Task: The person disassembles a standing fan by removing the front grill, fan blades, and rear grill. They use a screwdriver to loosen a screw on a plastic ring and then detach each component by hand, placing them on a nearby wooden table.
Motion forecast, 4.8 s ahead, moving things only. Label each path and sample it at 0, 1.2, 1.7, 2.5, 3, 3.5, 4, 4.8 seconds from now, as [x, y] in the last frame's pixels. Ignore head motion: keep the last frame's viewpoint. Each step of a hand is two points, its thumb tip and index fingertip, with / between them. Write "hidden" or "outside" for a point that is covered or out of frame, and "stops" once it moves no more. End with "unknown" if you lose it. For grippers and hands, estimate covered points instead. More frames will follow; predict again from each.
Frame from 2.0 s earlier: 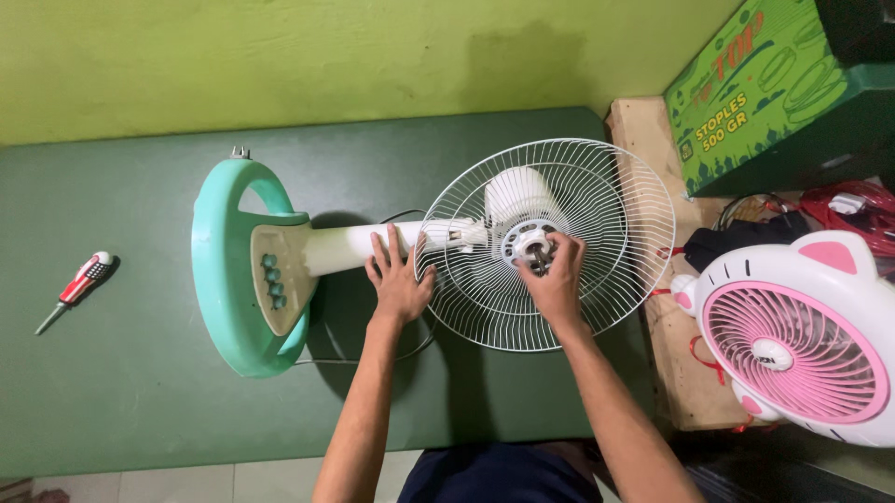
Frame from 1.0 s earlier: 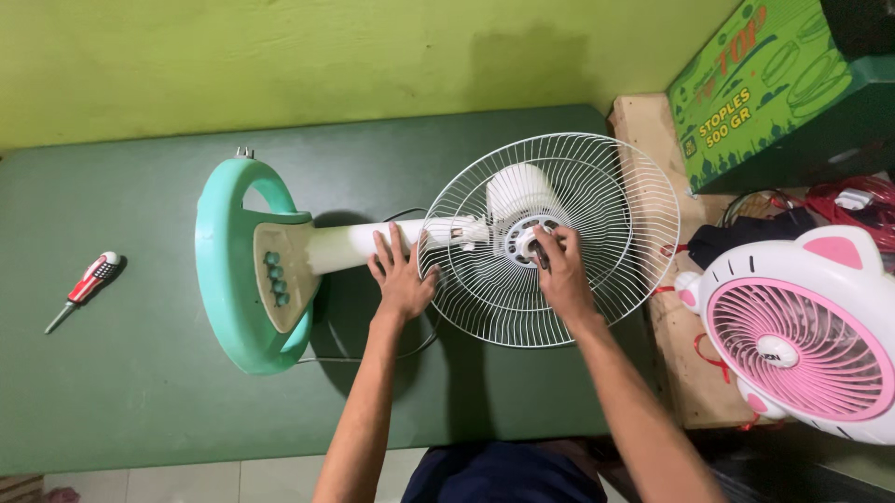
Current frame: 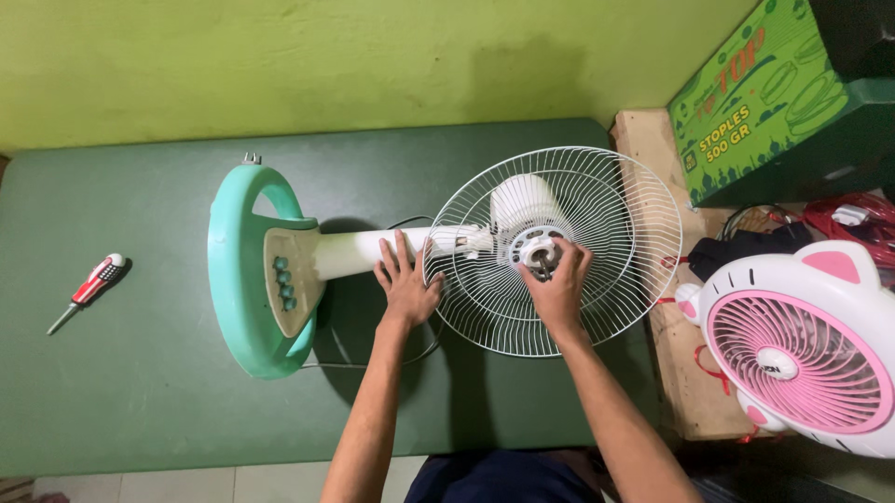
white plastic ring nut: [540, 256] [539, 254] [536, 254] [537, 253] [537, 252] [533, 252] [532, 255] [540, 280]
left hand: [442, 277]/[427, 241] [443, 276]/[428, 240] [441, 277]/[427, 239] [440, 275]/[424, 239] [440, 277]/[425, 238] [443, 277]/[424, 236] [431, 249]/[440, 229] [429, 242]/[437, 235]
right hand: [519, 269]/[559, 241] [522, 268]/[558, 238] [522, 267]/[538, 240] [523, 265]/[548, 240] [518, 263]/[535, 240] [516, 261]/[536, 238] [512, 269]/[547, 238] [535, 294]/[538, 268]

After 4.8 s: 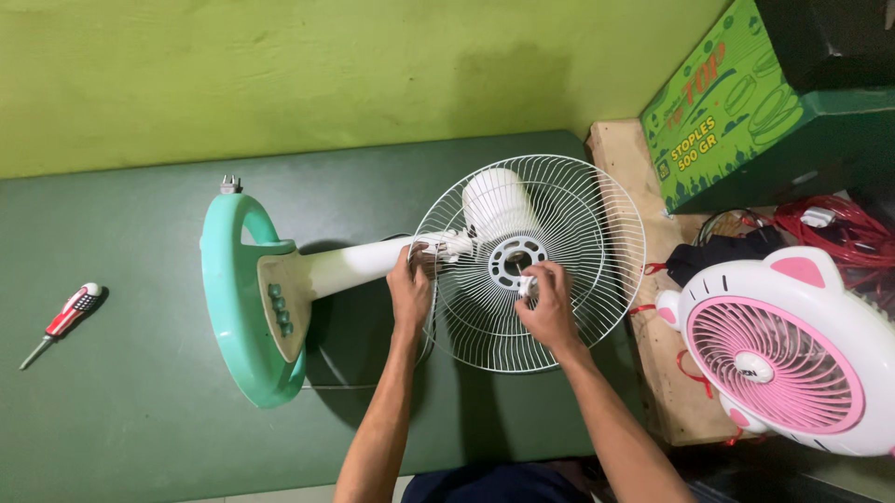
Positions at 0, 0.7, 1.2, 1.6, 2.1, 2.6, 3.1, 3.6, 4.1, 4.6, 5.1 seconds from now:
white plastic ring nut: [529, 285] [547, 293] [500, 299] [403, 340] [204, 436] outside outside outside outside outside outside
white wire rear fan grill: [522, 263] [519, 266] [509, 296] stops
left hand: [418, 253]/[425, 246] [428, 260]/[414, 241] [410, 312]/[374, 290] [379, 368]/[380, 353] [174, 480]/[161, 458] outside outside outside outside outside outside
right hand: [525, 300]/[526, 274] [533, 301]/[554, 277] [484, 308]/[497, 280] [385, 371]/[388, 316] [190, 490]/[158, 418] outside outside outside outside outside outside

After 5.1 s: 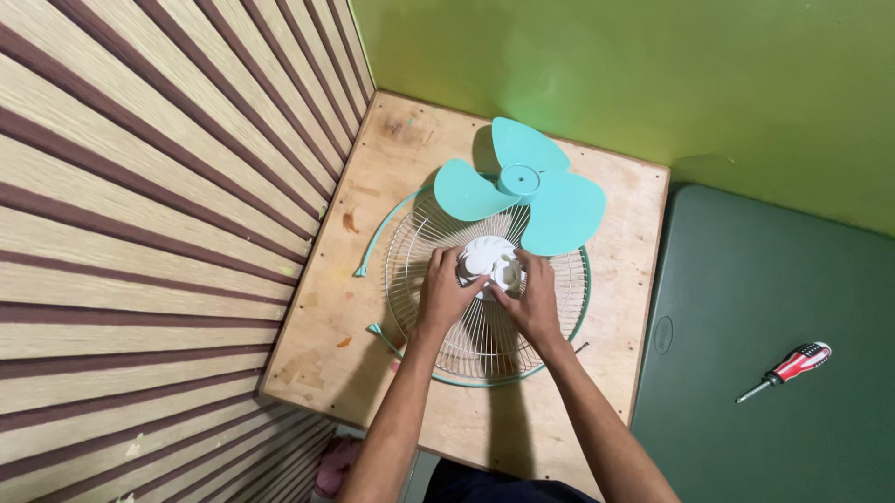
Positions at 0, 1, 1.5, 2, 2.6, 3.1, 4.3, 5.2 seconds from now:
left hand: [486, 279]/[461, 249] [570, 288]/[562, 258] [849, 443]/[864, 415] outside outside outside outside outside
right hand: [492, 289]/[518, 251] [640, 295]/[639, 283] outside outside outside outside outside outside

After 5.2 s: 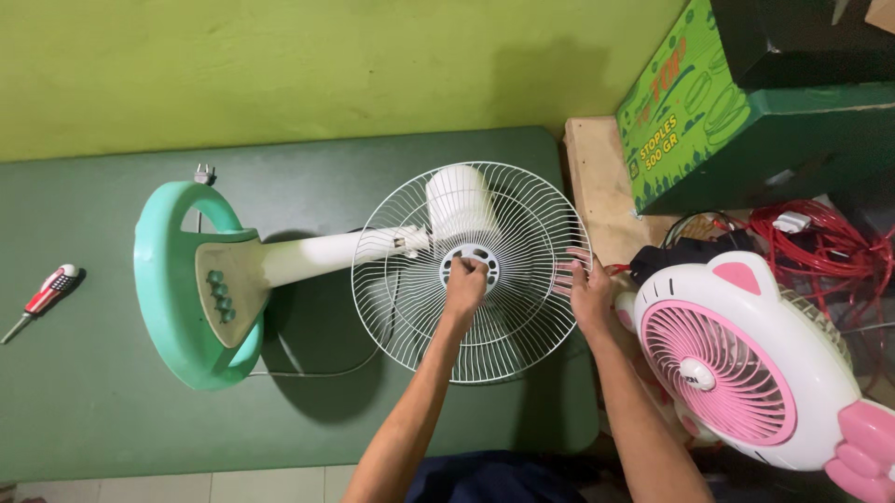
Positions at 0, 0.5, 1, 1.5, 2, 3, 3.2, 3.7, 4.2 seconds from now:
white wire rear fan grill: [470, 270] [474, 270] [465, 271] [425, 259] [254, 324] outside outside outside outside
left hand: [484, 266]/[478, 265] [487, 271]/[467, 258] [477, 279]/[469, 258] [327, 306]/[311, 277] [59, 444]/[33, 400] outside outside outside outside
right hand: [575, 261]/[569, 251] [578, 267]/[572, 256] [571, 271]/[566, 261] [550, 255]/[541, 247] [401, 258]/[396, 250] outside outside outside outside

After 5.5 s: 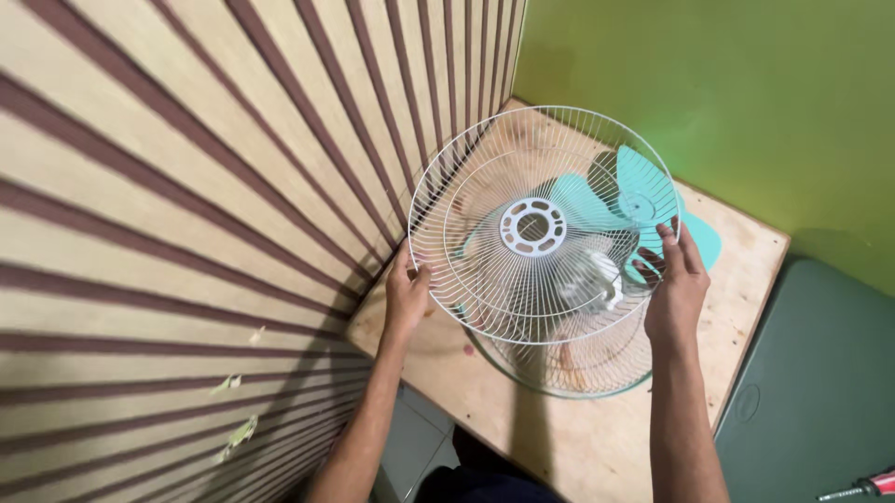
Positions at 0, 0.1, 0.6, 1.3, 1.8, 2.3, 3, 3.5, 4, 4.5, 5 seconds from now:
white wire rear fan grill: [533, 226] [527, 227] [516, 233] [516, 233] [513, 222] [535, 229] stops
left hand: [427, 265]/[410, 235] [425, 262]/[412, 234] [421, 271]/[411, 245] [429, 263]/[400, 251] [451, 264]/[408, 240] [621, 396]/[604, 351] outside outside outside outside outside
right hand: [667, 239]/[672, 219] [661, 235]/[664, 216] [622, 232]/[631, 211] [625, 231]/[645, 214] [706, 293]/[704, 277] outside/[863, 492] outside outside outside outside outside

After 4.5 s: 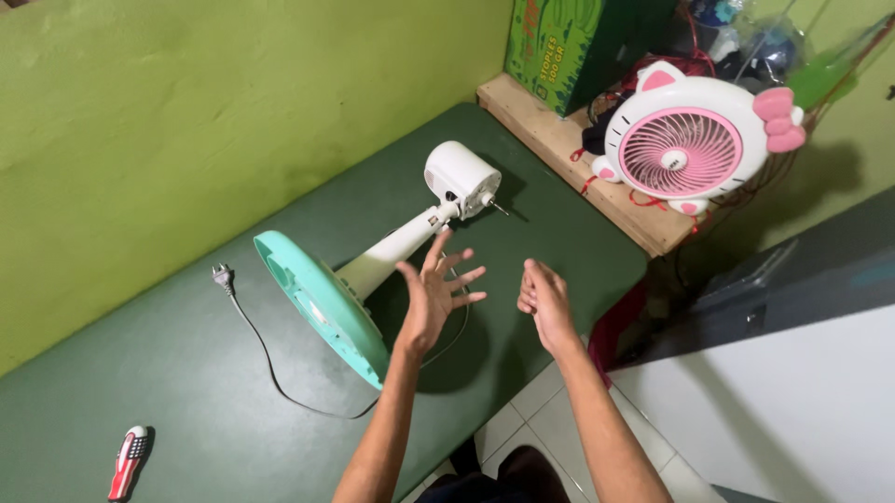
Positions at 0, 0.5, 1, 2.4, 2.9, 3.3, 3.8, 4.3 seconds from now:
white fan body with teal base: [375, 263] [375, 263] [355, 257] [373, 209] [416, 96] [415, 112] [421, 102] [400, 128]
left hand: [399, 270]/[446, 238] [392, 215]/[404, 187] [409, 213]/[397, 185] [408, 189]/[387, 160] [427, 105]/[394, 88] [407, 117]/[384, 102] [359, 197]/[376, 219] [206, 437]/[201, 342]
right hand: [532, 262]/[536, 287] [583, 150]/[528, 141] [490, 182]/[489, 188] [494, 123]/[511, 122] [467, 11]/[475, 25] [417, 36]/[414, 46] [445, 49]/[430, 70] [323, 286]/[355, 299]

